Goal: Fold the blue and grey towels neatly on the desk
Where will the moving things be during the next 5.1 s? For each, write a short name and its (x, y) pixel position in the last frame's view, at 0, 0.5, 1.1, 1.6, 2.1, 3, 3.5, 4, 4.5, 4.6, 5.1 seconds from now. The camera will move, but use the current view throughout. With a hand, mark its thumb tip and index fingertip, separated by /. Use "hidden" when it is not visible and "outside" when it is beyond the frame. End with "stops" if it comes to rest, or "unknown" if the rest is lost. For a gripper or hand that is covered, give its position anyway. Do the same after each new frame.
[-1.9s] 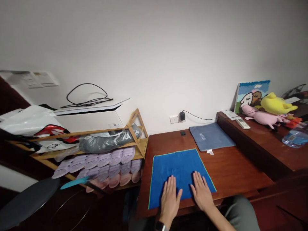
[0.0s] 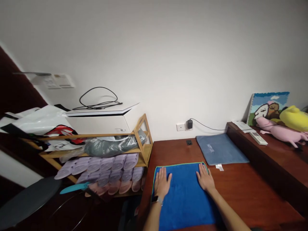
blue square towel with green trim: (185, 193) (185, 193) (185, 193) (185, 193) (186, 197) (210, 201) (227, 190) (224, 127) (219, 146) (219, 145) (216, 150)
grey towel with white tag: (221, 149) (221, 149) (221, 149) (221, 149) (221, 149) (221, 149) (221, 149) (221, 149) (221, 149) (221, 149) (223, 162)
left hand: (172, 174)/(167, 167) (177, 171)/(175, 164) (166, 171)/(164, 164) unknown
right hand: (195, 172)/(198, 164) (177, 171)/(177, 163) (198, 166)/(200, 159) outside/(215, 218) (236, 224)/(225, 216) (291, 212)/(273, 197) (266, 158)/(261, 162) (256, 127)/(252, 129) (245, 159)/(241, 159) (243, 158)/(239, 156) (234, 167)/(228, 158)

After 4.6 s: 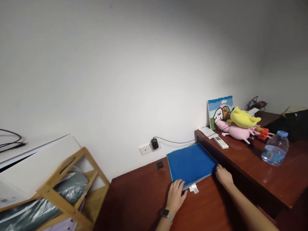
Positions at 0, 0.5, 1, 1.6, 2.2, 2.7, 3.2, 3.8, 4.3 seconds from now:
blue square towel with green trim: (192, 164) (190, 171) outside outside stops
grey towel with white tag: (197, 182) (194, 192) outside outside stops
left hand: (184, 191)/(185, 183) (181, 197)/(184, 189) outside outside outside (157, 225)/(157, 209) (139, 229)/(136, 216) outside outside
right hand: (217, 173)/(214, 170) (211, 187)/(204, 177) outside outside/(193, 226) outside/(186, 212) (165, 219)/(167, 202) (176, 209)/(178, 193) (187, 215)/(190, 199) outside/(190, 219)

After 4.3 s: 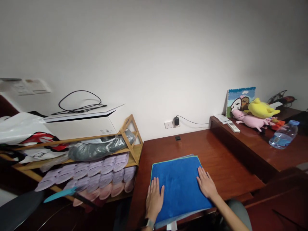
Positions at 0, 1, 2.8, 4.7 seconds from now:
grey towel with white tag: (183, 216) (183, 216) (189, 213) hidden
left hand: (162, 187)/(157, 178) (178, 186)/(177, 175) (173, 214)/(178, 196) (160, 188)/(158, 181)
right hand: (197, 178)/(198, 169) (186, 184)/(185, 173) (213, 203)/(213, 205) unknown

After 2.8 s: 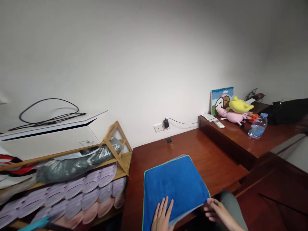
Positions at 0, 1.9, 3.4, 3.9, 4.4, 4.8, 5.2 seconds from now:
blue square towel with green trim: (173, 189) hidden hidden hidden outside hidden hidden
long royal blue towel: hidden hidden hidden hidden hidden (242, 203) (158, 145)
folded royal blue towel: hidden hidden hidden hidden hidden (249, 215) (161, 149)
left hand: (170, 219)/(173, 199) (154, 196)/(151, 189) (154, 196)/(152, 190) (154, 197)/(152, 190) (155, 197)/(152, 190) (146, 192)/(146, 185) (144, 197)/(144, 188)

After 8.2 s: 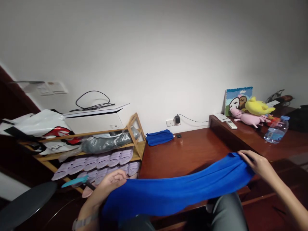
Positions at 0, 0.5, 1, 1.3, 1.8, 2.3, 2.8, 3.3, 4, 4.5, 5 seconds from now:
long royal blue towel: (180, 192) (185, 179) (184, 172) stops
left hand: (128, 177)/(126, 177) (153, 165)/(153, 162) (151, 169)/(151, 166) (149, 167)/(148, 163) (151, 168)/(150, 161) stops
right hand: (241, 155)/(238, 151) (218, 155)/(216, 153) (208, 160)/(207, 155) (207, 157)/(206, 154) (174, 159)/(173, 153) (194, 153)/(195, 148) (208, 152)/(211, 147) (173, 158)/(174, 151) (209, 152)/(210, 148) (210, 151)/(212, 148) (153, 168)/(153, 162)

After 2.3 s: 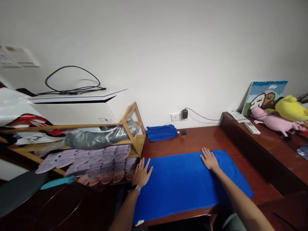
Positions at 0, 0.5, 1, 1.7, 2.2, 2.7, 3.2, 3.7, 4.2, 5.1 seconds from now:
left hand: (151, 167)/(149, 159) (151, 166)/(149, 158) (152, 166)/(147, 159) (151, 166)/(147, 158) (152, 166)/(147, 158) (151, 166)/(147, 159) (150, 165)/(147, 157) (150, 164)/(147, 157) (151, 199)/(152, 185) (147, 196)/(150, 183)
right hand: (201, 156)/(202, 149) (217, 155)/(220, 150) (177, 161)/(178, 152) (219, 156)/(219, 150) (221, 156)/(222, 151) (152, 170)/(153, 162) (219, 158)/(219, 152) (223, 158)/(222, 151) (153, 199)/(153, 185) (238, 181)/(234, 171)

